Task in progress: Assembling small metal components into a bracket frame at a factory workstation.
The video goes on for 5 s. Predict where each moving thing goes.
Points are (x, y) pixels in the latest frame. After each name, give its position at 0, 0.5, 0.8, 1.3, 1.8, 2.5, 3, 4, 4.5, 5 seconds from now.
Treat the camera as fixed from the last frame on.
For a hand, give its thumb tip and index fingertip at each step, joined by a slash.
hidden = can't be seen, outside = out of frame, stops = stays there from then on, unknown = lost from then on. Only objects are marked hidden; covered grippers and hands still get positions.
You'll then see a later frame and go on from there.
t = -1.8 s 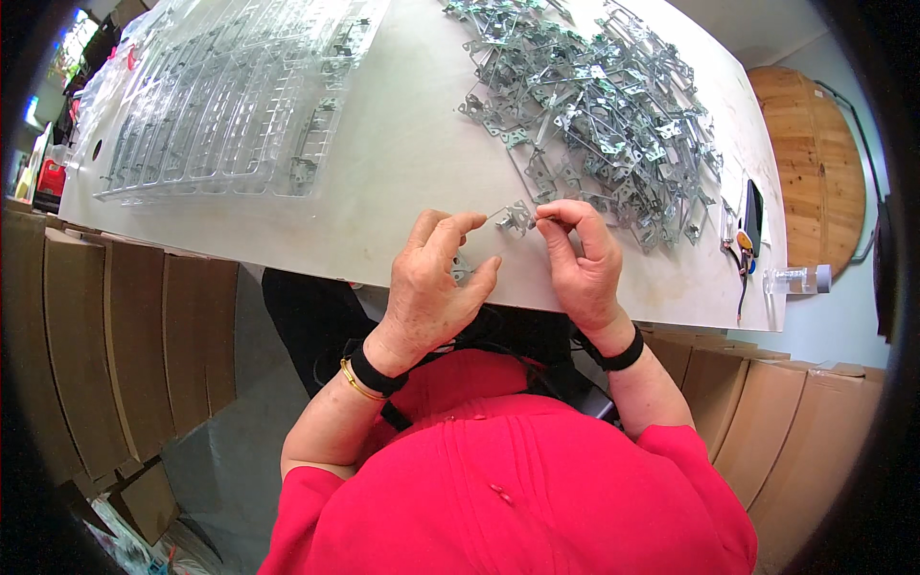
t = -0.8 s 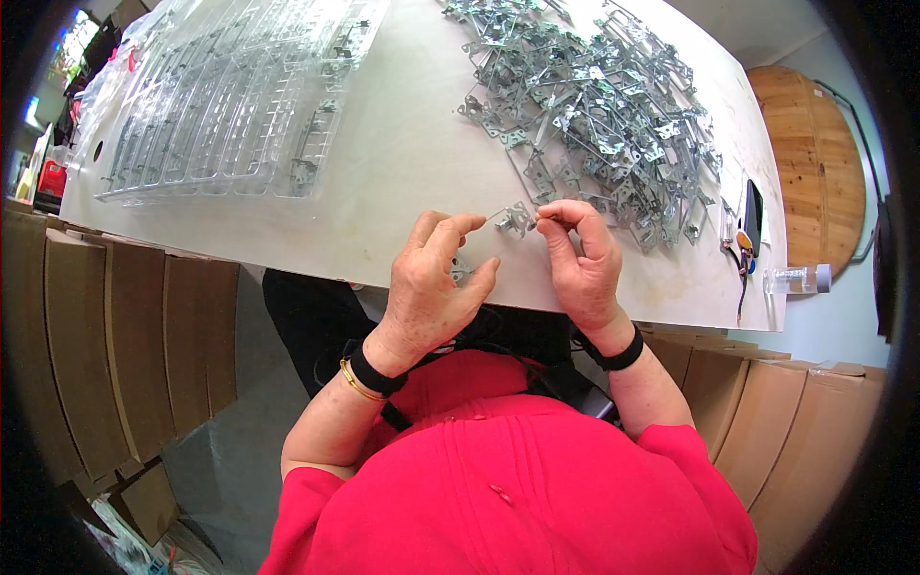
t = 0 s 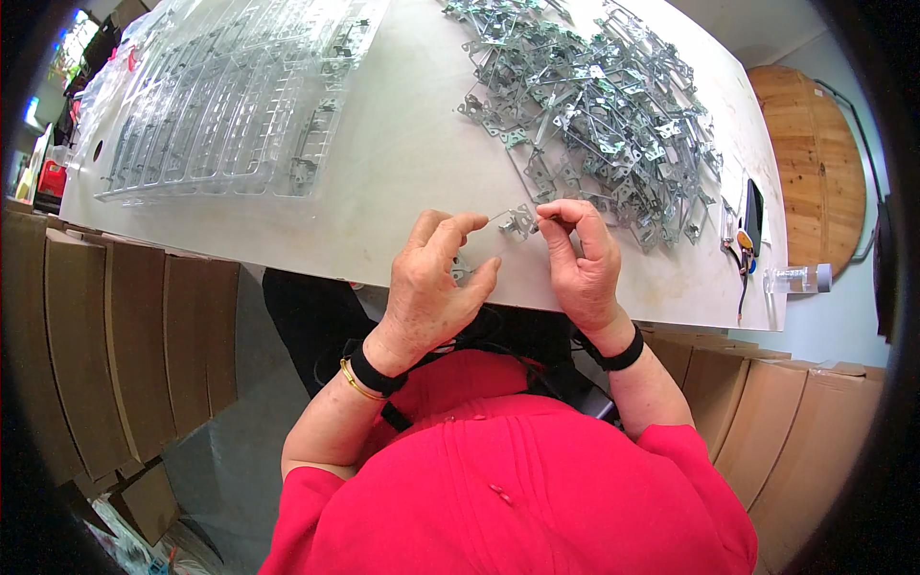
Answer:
rectangular metal bracket frame: (489, 243) (488, 243) (491, 243) (485, 235) (494, 234) (503, 236) (511, 238) (459, 236) (463, 242) (472, 254)
left hand: (488, 263)/(483, 219) (489, 263)/(482, 219) (489, 263)/(484, 218) (474, 256)/(472, 212) (504, 252)/(508, 205) (513, 256)/(527, 245) (502, 251)/(518, 242) (399, 238)/(399, 227) (447, 259)/(439, 256) (449, 264)/(439, 264)
right hand: (542, 223)/(546, 210) (544, 223)/(549, 209) (547, 224)/(549, 212) (546, 224)/(546, 207) (548, 219)/(547, 204) (559, 211)/(559, 197) (558, 210)/(560, 194) (557, 210)/(559, 197) stops

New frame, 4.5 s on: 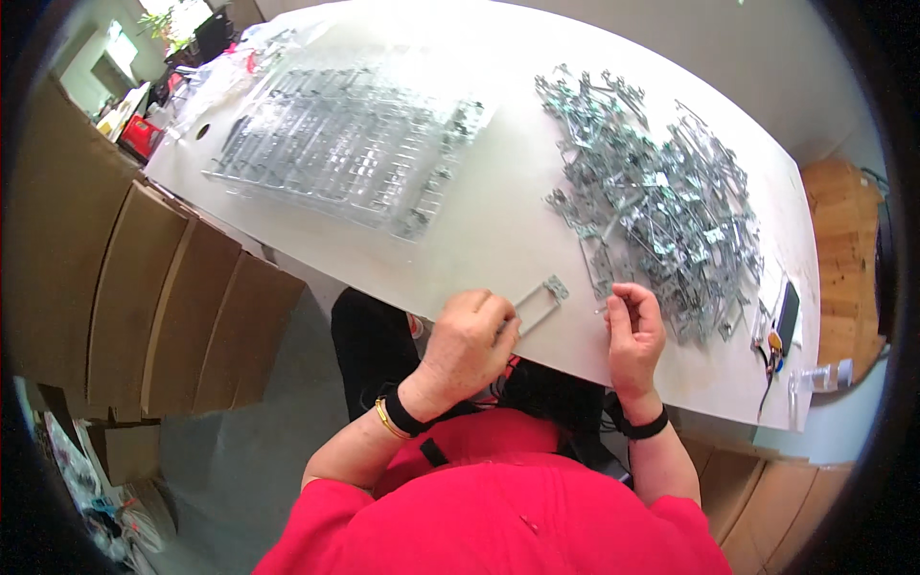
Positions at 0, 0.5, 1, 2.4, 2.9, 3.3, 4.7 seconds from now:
rectangular metal bracket frame: (529, 310) (533, 322) (506, 308) (301, 170) (320, 160) (330, 160) (333, 157)
left hand: (513, 322)/(507, 318) (512, 327)/(505, 325) (485, 313)/(473, 312) (277, 188)/(277, 191) (304, 175)/(299, 173) (316, 175)/(311, 172) (324, 175)/(318, 171)
right hand: (611, 300)/(613, 288) (610, 299)/(612, 290) (606, 298)/(607, 291) (605, 311)/(605, 306) (610, 316)/(612, 311) stops

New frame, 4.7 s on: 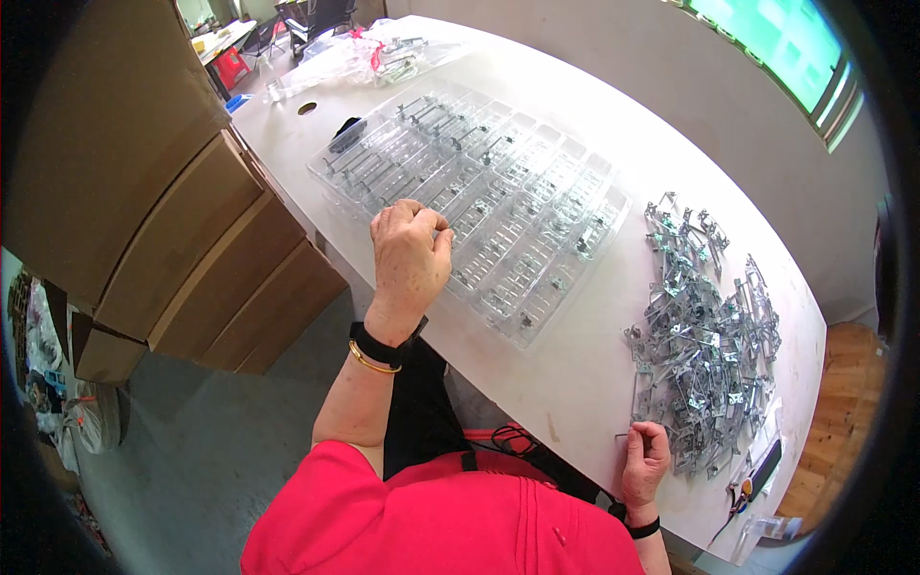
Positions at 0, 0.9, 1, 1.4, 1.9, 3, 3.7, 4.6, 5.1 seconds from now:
thin metal pin tool: (625, 434) (629, 445) (618, 447) (618, 462) (644, 473) stops
left hand: (445, 232)/(441, 227) (576, 386)/(577, 384) (577, 392)/(579, 390) (608, 419)/(614, 413) (625, 408)/(631, 399) (637, 372)/(626, 363) (653, 352)/(648, 344) (677, 339)/(680, 337) (670, 339)/(649, 334)
right hand: (632, 434)/(633, 430) (628, 446)/(631, 438) (621, 449)/(624, 440) (611, 465)/(618, 458) (633, 475)/(642, 468) stops

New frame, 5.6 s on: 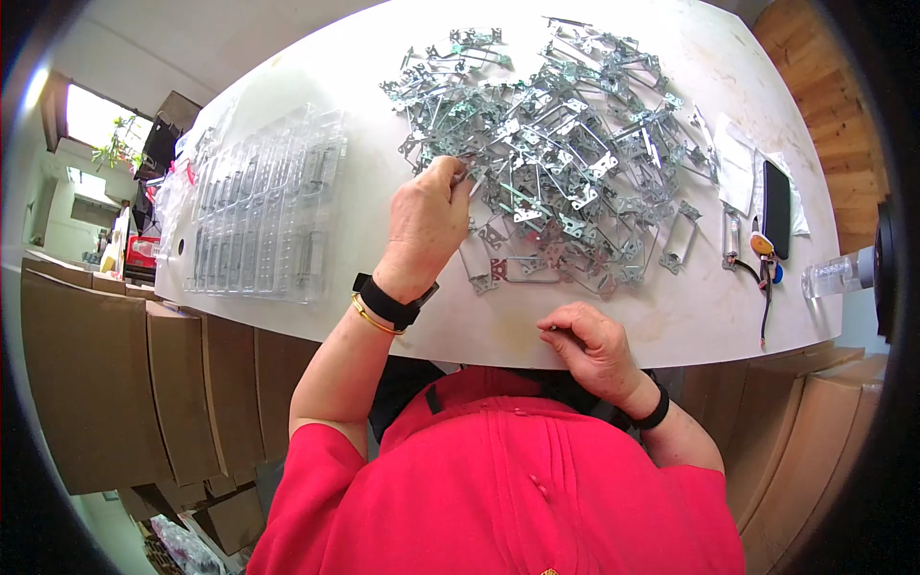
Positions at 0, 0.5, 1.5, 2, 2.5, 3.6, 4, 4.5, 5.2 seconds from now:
thin metal pin tool: (558, 329) (559, 330) (557, 330) hidden hidden (557, 328) (560, 324) (564, 322) (569, 314)
rectangular metal bracket frame: hidden hidden hidden hidden (469, 198) (442, 206) (418, 282) (418, 270) (418, 270)
left hand: (466, 179)/(459, 174) (463, 179)/(456, 178) (470, 178)/(456, 186) (465, 180)/(453, 183) (454, 178)/(448, 185) (441, 172)/(434, 183) (412, 249)/(411, 258) (494, 390)/(500, 379) outside/(537, 574)

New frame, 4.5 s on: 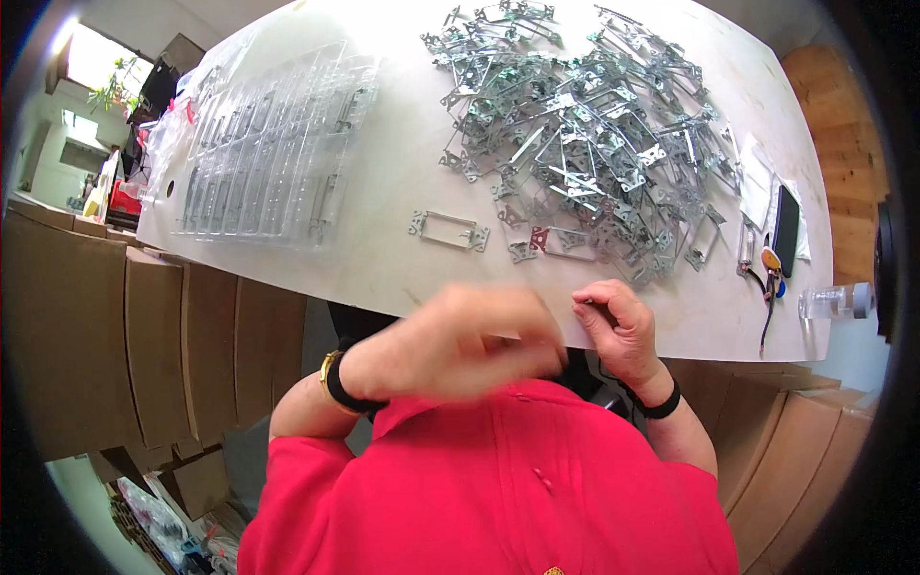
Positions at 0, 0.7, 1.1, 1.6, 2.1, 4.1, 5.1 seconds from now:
rectangular metal bracket frame: (448, 230) (448, 230) (448, 230) (448, 230) (448, 230) (476, 284) (474, 293)
left hand: (540, 363)/(545, 351) outside/(577, 557) outside/(539, 570) (546, 333)/(548, 298) (539, 230)/(515, 212) (475, 328)/(466, 277) (451, 311)/(456, 300)

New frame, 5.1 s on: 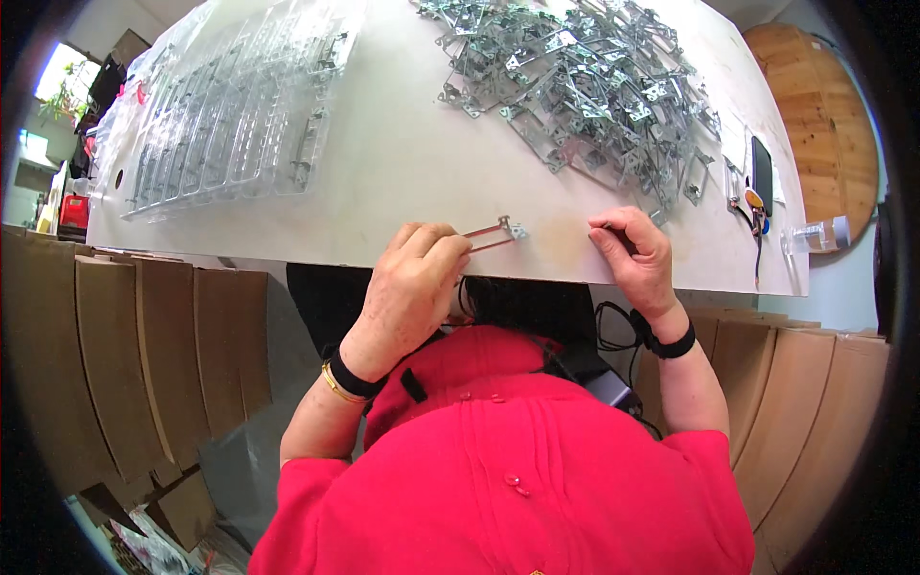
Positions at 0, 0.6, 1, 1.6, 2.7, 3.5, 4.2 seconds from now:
thin metal pin tool: (605, 227) (594, 225) (577, 226) (574, 220) (545, 200) stops
rectangular metal bracket frame: (484, 237) (484, 214) (478, 215) (500, 217) stops
left hand: (459, 261)/(465, 247) (467, 234)/(454, 183) (452, 232)/(441, 183) (476, 212)/(478, 207) (490, 221)/(487, 218) stops
right hand: (597, 233)/(596, 223) (586, 230)/(587, 218) (571, 232)/(569, 221) (567, 227)/(574, 215) (542, 208)/(542, 191) stops

